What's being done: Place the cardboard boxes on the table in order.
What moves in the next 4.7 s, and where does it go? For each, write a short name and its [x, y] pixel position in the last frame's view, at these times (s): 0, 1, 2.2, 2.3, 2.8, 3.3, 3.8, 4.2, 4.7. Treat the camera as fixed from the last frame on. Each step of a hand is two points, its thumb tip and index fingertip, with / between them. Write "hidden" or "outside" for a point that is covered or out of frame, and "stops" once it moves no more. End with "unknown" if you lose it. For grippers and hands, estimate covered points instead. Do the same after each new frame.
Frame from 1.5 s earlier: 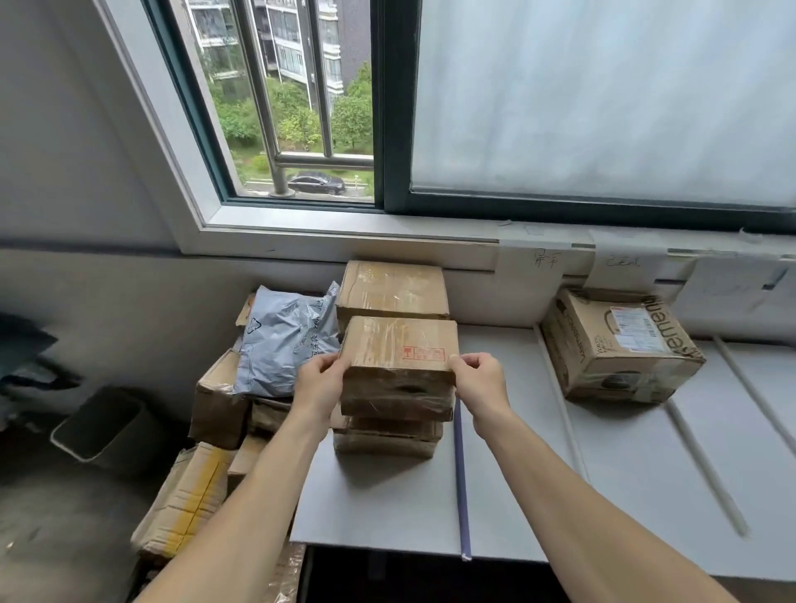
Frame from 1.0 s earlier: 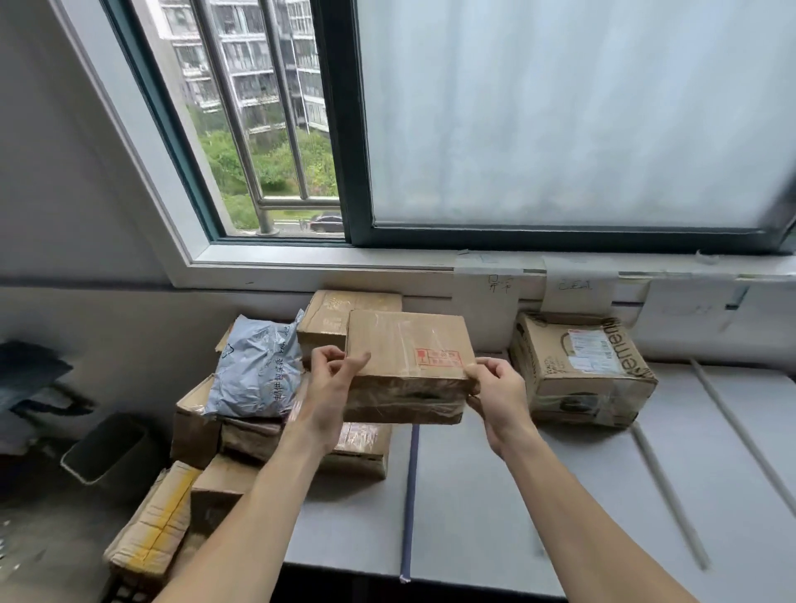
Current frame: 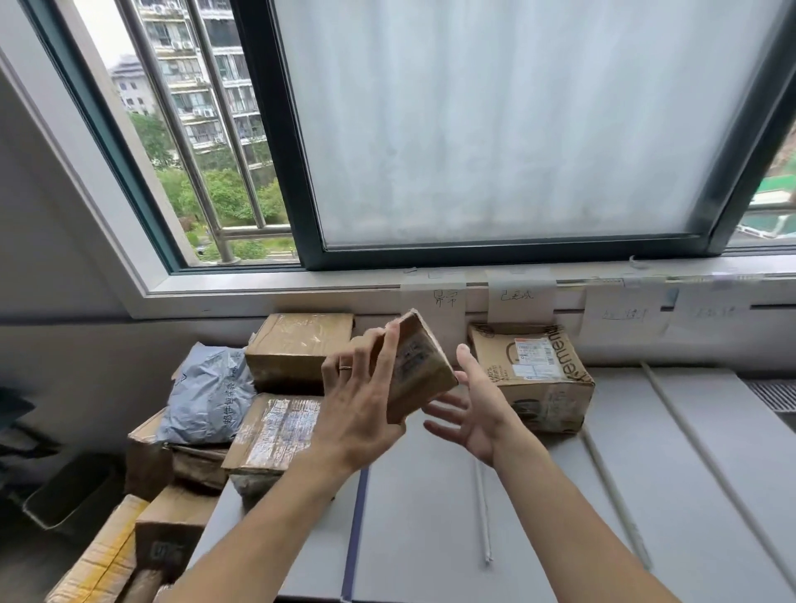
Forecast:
small cardboard box with red stamp: [408, 368] [427, 363] [496, 205] [499, 211] [609, 324] [766, 501] outside outside [780, 384]
left hand: [403, 423]/[389, 322] [373, 342]/[379, 352] [431, 235]/[448, 216] [435, 235]/[453, 217] [557, 330]/[571, 327] [761, 470]/[768, 490] outside outside outside
right hand: [456, 347]/[436, 373] [459, 374]/[454, 341] [581, 246]/[550, 190] [578, 248]/[552, 194] [675, 360]/[654, 314] outside outside outside outside

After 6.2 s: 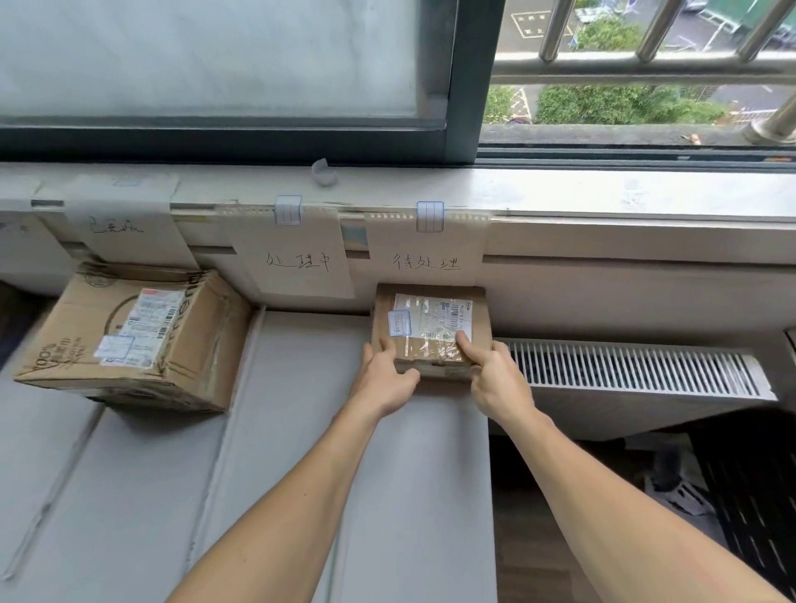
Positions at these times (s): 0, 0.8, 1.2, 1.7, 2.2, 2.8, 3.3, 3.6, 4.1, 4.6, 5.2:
left hand: [411, 371]/[384, 332] [308, 531]/[310, 490] outside/[222, 585] outside outside outside outside outside outside outside unknown
right hand: [483, 368]/[458, 331] [361, 573]/[379, 509] outside/[301, 587] outside outside outside outside outside outside outside unknown

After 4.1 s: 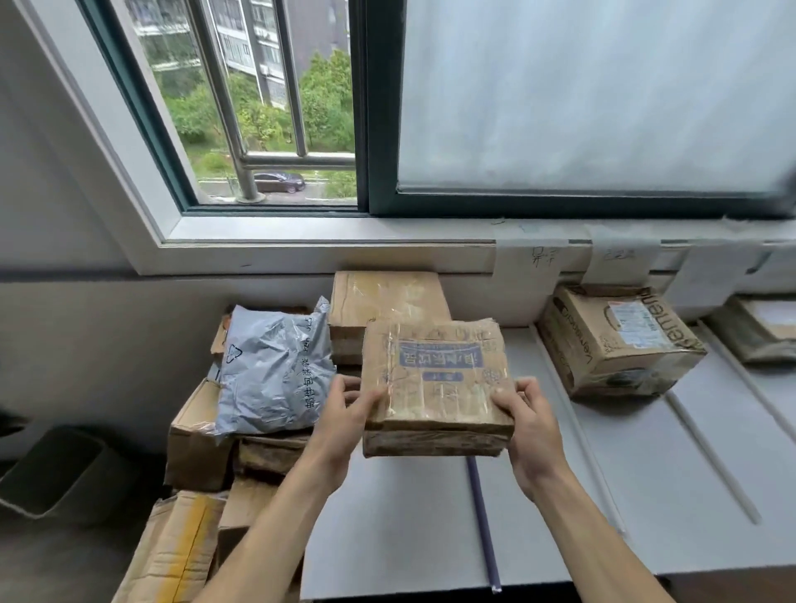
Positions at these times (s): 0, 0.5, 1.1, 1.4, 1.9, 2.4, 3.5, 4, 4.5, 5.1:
square cardboard box with blue print: [435, 387] [423, 240] outside outside outside outside [424, 68] [419, 41] outside outside
left hand: [383, 384]/[372, 389] [366, 161]/[337, 136] outside outside outside outside [366, 77]/outside outside outside outside
right hand: [493, 393]/[500, 398] [514, 149]/[525, 159] outside [266, 47]/outside [319, 34]/outside outside [462, 8]/outside outside outside outside

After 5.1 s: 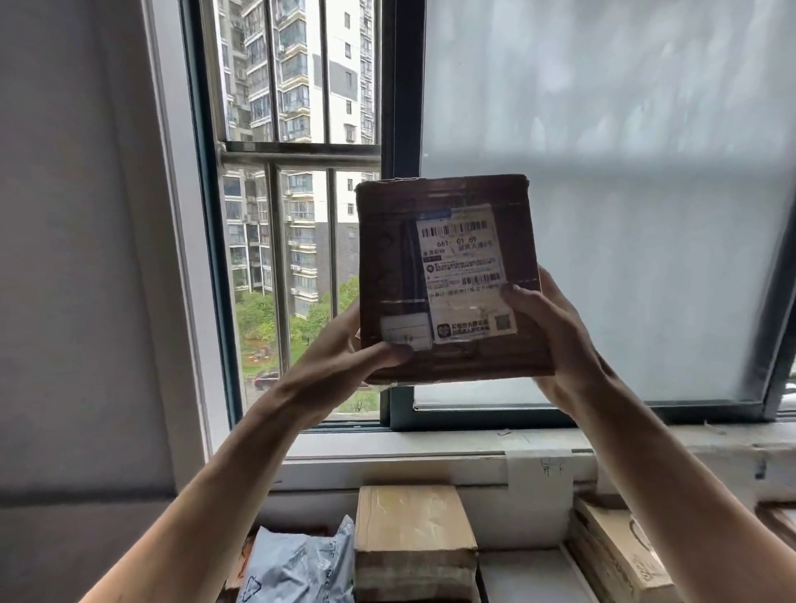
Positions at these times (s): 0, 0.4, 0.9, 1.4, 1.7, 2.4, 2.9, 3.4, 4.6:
square cardboard box with blue print: [453, 280] [492, 305] [671, 336] outside outside outside [773, 544] [759, 545] [752, 550]
left hand: [411, 358]/[409, 310] [434, 362]/[436, 310] [651, 390]/[634, 349] outside outside outside/[762, 497] outside/[779, 542] outside/[773, 558] outside
right hand: [499, 297]/[493, 260] [543, 318]/[529, 292] [786, 365]/[759, 319] outside outside outside [791, 558]/outside [779, 566]/outside outside/[790, 585]

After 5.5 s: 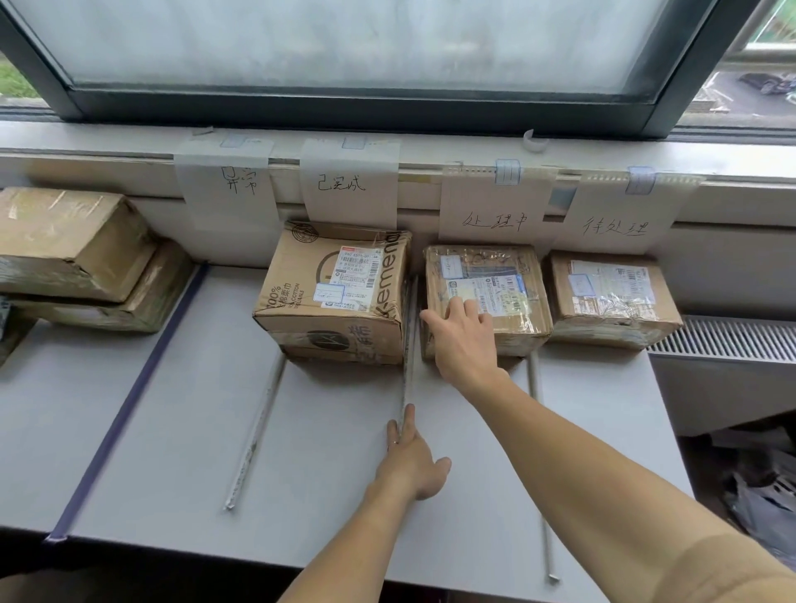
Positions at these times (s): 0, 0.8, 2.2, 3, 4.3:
square cardboard box with blue print: [486, 298] [482, 295] [457, 311] stops
plain rectangular taped cardboard box: [72, 242] [72, 242] [72, 242] [63, 241] outside
left hand: [441, 456]/[405, 411] [426, 421]/[408, 392] outside outside outside
right hand: [453, 343]/[429, 313] [432, 330]/[415, 295] [7, 348]/[46, 308] [14, 256]/[67, 252] outside

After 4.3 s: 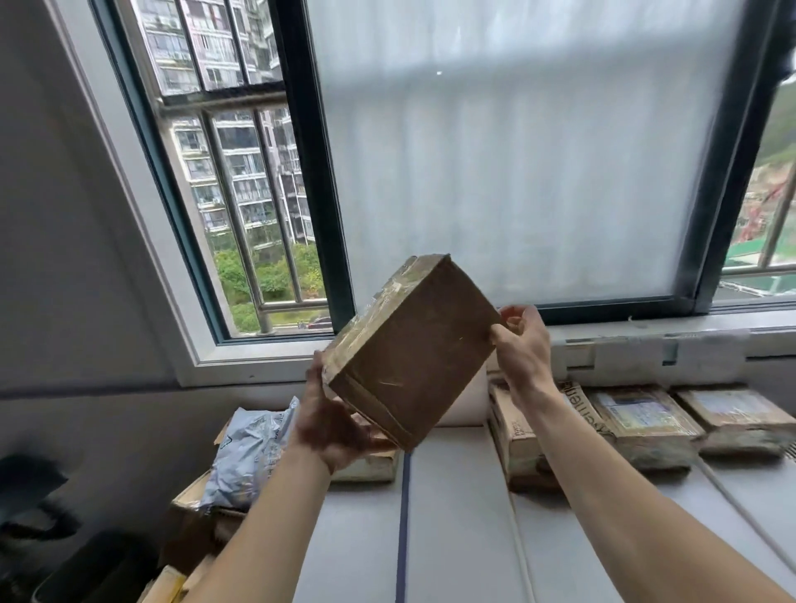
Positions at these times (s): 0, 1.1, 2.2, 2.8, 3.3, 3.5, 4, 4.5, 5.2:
plain rectangular taped cardboard box: [413, 349] [435, 315] [480, 271] [525, 285] [590, 317] [620, 340] [713, 407] outside outside
left hand: [324, 350]/[386, 371] [478, 371]/[424, 329] [430, 271]/[437, 274] [476, 289]/[484, 288] [545, 312]/[573, 318] [581, 326]/[597, 338] [713, 400]/[663, 402] outside/[730, 446] outside
right hand: [492, 329]/[495, 315] [482, 313]/[443, 338] [541, 314]/[516, 260] [602, 333]/[574, 273] [672, 359]/[646, 295] [692, 379]/[674, 326] [750, 424]/[751, 425] outside outside

